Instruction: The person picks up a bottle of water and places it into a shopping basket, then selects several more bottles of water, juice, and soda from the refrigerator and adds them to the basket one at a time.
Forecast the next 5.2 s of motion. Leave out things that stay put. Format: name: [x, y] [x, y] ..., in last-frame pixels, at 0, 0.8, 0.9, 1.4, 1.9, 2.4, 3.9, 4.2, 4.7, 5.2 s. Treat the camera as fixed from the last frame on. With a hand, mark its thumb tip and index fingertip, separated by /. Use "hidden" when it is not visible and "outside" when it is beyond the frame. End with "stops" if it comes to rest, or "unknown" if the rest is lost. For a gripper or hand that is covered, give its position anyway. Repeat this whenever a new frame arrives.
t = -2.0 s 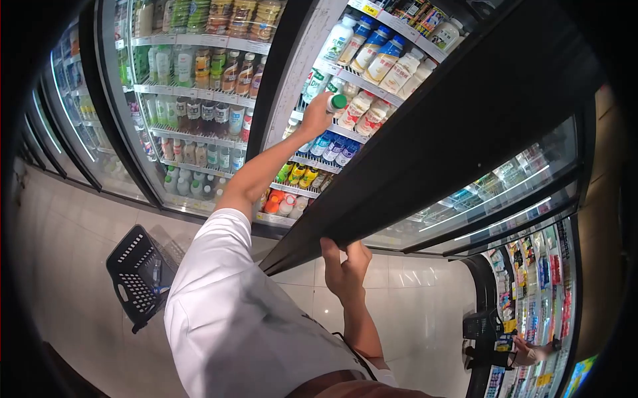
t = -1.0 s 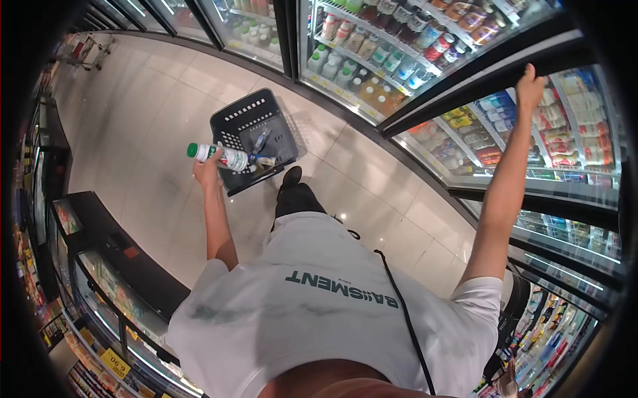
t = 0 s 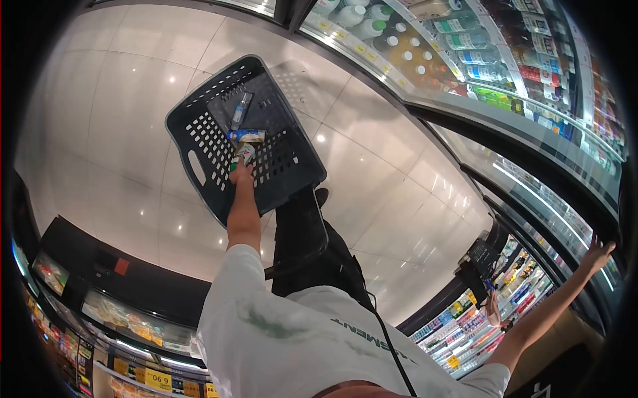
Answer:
dark plastic shopping basket: [246, 141] [246, 141] [246, 145] [243, 156] [190, 129] [128, 157] [67, 173] [81, 167] stops
white bottle with dark green cap: [243, 157] [249, 112] stops
black-framed glass dairy fridge door: [523, 194] [577, 252] [578, 242] stops
left hand: [241, 158]/[240, 164] [295, 290]/[282, 275] [281, 265]/[269, 253] [268, 274]/[270, 263] [177, 256]/[179, 244] [146, 224]/[142, 214] [118, 165]/[115, 157] unknown
right hand: [612, 240]/[610, 231] [595, 224]/[593, 220] [537, 223]/[531, 212] [314, 224]/[303, 222] [231, 184]/[226, 184] [129, 139]/[152, 151] unknown

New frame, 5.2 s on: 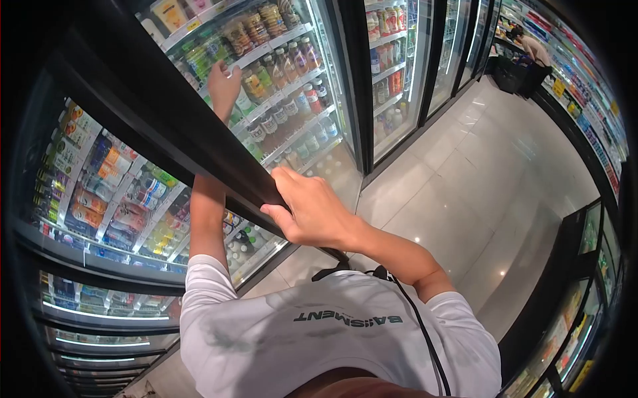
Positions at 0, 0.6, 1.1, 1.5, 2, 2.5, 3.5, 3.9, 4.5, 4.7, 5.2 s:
dark plastic shopping basket: [277, 318] [277, 318] [277, 318] [277, 318] [277, 318] [277, 318] [258, 349] [284, 355] [295, 349] stops
amber tea bottle with brown cap: [237, 36] [256, 30] [220, 47] [164, 200] [209, 314] [269, 354] [283, 338] stops
black-framed glass tea fridge door: [274, 99] [259, 81] [240, 96] [264, 127] [296, 110] [318, 135] [302, 120] [284, 118] [279, 124] [268, 126] [242, 113]
left hand: [238, 65]/[223, 62] [250, 20]/[235, 23] [222, 44]/[192, 38] [156, 201]/[131, 201] [192, 324]/[182, 325] [271, 351]/[264, 353] [265, 326]/[278, 319] [293, 333]/[289, 333] [238, 252]/[229, 248] [233, 155]/[224, 150] [225, 104]/[208, 107]
right hand: [269, 208]/[277, 186] [246, 207]/[252, 186] [213, 191]/[221, 178] [205, 188]/[210, 171] [172, 157]/[176, 143] [185, 127]/[197, 111] [167, 160]/[169, 144] [178, 164]/[185, 149] [231, 202]/[239, 181] [244, 203]/[253, 186] [231, 196]/[238, 181]

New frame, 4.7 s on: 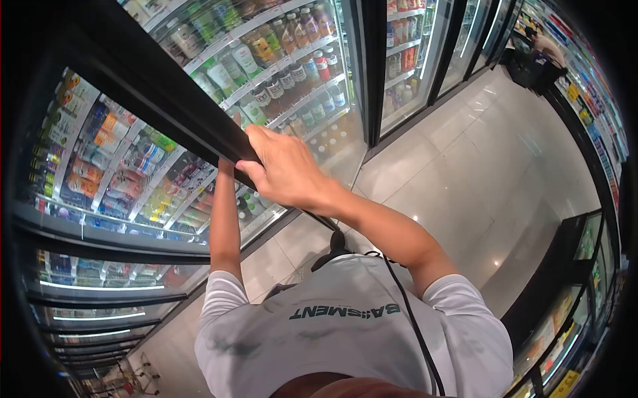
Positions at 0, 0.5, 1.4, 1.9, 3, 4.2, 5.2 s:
dark plastic shopping basket: [288, 321] [288, 321] [288, 321] [288, 321] [263, 332] [240, 360] [215, 358]
green juice bottle with white label: [219, 78] [225, 68] [216, 275] [245, 327] [190, 345] stops
black-framed glass tea fridge door: [274, 90] [248, 52] [243, 120] [239, 169] [167, 155] [188, 183] [188, 172]
left hand: [236, 117]/[227, 112] [230, 66]/[211, 69] [208, 280]/[209, 279] [244, 327]/[246, 333] [284, 305]/[282, 308] [217, 340]/[218, 340] [237, 368]/[232, 364]
right hand: [246, 164]/[257, 146] [232, 157]/[241, 141] [172, 119]/[177, 105] [182, 105]/[198, 81] [168, 121]/[171, 108] [169, 119]/[176, 100] [180, 105]/[186, 87]

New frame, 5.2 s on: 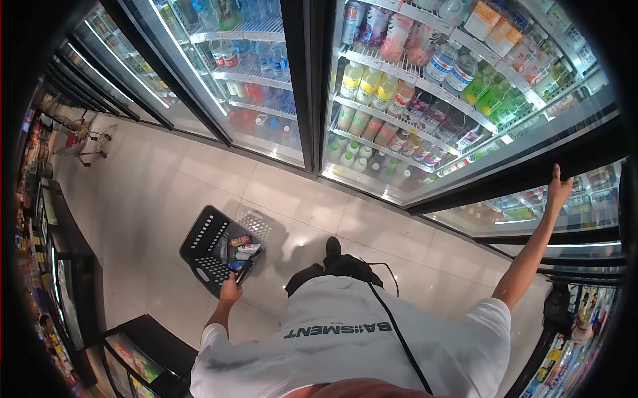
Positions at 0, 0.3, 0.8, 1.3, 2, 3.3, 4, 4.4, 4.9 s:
dark plastic shopping basket: [221, 253] [216, 237] [205, 229] [204, 228] hidden [217, 227] stops
orange and white bottle with blue cap: [483, 18] [483, 18] [483, 18] [483, 18] [483, 18] hidden [175, 230] [219, 228] [221, 223]
black-framed glass tea fridge door: [528, 207] [557, 216] stops
black-framed glass juice fridge door: [429, 95] [429, 95] [440, 102] [438, 117] [453, 102] [404, 111] [402, 144] [391, 155] [397, 150]
left hand: [237, 286]/[234, 276] [218, 277]/[217, 270] [217, 252]/[214, 246] [222, 243]/[216, 232] [456, 42]/[438, 18] [315, 45]/[307, 26] [175, 225]/[169, 228] [219, 224]/[214, 236] [223, 223]/[222, 224]
right hand: [558, 163]/[566, 163] [550, 175]/[557, 184] [304, 37]/[326, 40] [283, 96]/[305, 92] [312, 288]/[334, 283] [291, 220]/[315, 220] [296, 60]/[320, 60] [330, 29]/[354, 36] [334, 32]/[357, 40]

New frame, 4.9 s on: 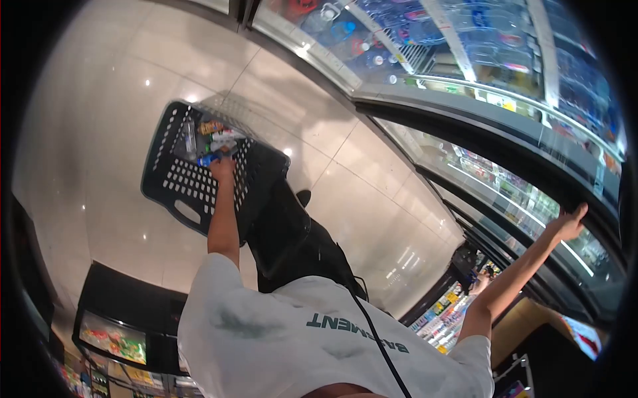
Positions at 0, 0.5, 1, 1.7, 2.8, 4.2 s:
pink drink bottle with black cap: [573, 273] [573, 273] [573, 273] [575, 176] [321, 184] [103, 117]
black-framed glass juice fridge door: [498, 194] [560, 296] [538, 344] [560, 317] [528, 330] [561, 248]
left hand: [226, 156]/[223, 156] [248, 189]/[248, 187] [493, 258]/[498, 247] [573, 169]/[582, 154] [420, 304]/[402, 299] [301, 238]/[290, 220]
right hand: [585, 204]/[578, 206] [579, 223]/[575, 220] [533, 311]/[533, 302] [520, 317]/[517, 310] [562, 269]/[558, 260] [586, 205]/[580, 206]

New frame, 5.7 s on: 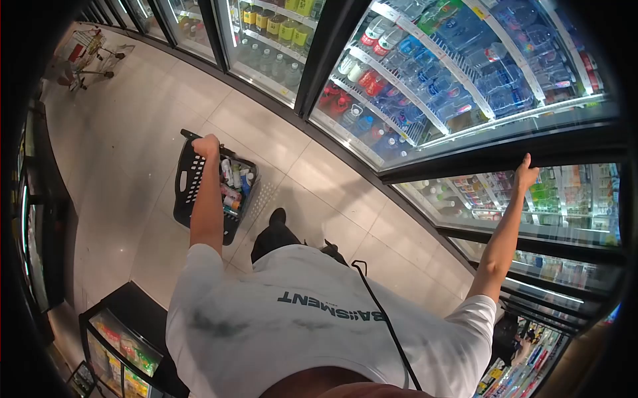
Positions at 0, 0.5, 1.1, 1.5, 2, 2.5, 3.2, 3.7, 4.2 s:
dark plastic shopping basket: [214, 189] [219, 175] [193, 157] [190, 149] [179, 151] [168, 113] stops
clear water bottle with green cap: [437, 17] [437, 17] [437, 17] [437, 17] [437, 17] [437, 17] [437, 17] [441, 13] [393, 28]
black-framed glass juice fridge door: [513, 199] [501, 195] [514, 189] [536, 195] [536, 195] [536, 195] hidden hidden hidden
black-framed glass water fridge door: [439, 75] [439, 75] [439, 75] [439, 75] [444, 60] [438, 79] [527, 217] [539, 228] [520, 143]
left hand: [207, 138]/[200, 142] [240, 121]/[235, 123] [184, 196]/[184, 187] [181, 190]/[180, 186] [189, 194]/[188, 183] [191, 114]/[191, 104] [426, 30]/[418, 16] [461, 16]/outside [393, 23]/[387, 1]
right hand: [528, 152]/[531, 160] [529, 155]/[531, 160] [529, 154]/[533, 160] [506, 135]/[512, 145] outside [336, 1]/[359, 6] [399, 297]/[396, 262] [376, 279]/[392, 256] [338, 135]/[351, 135]

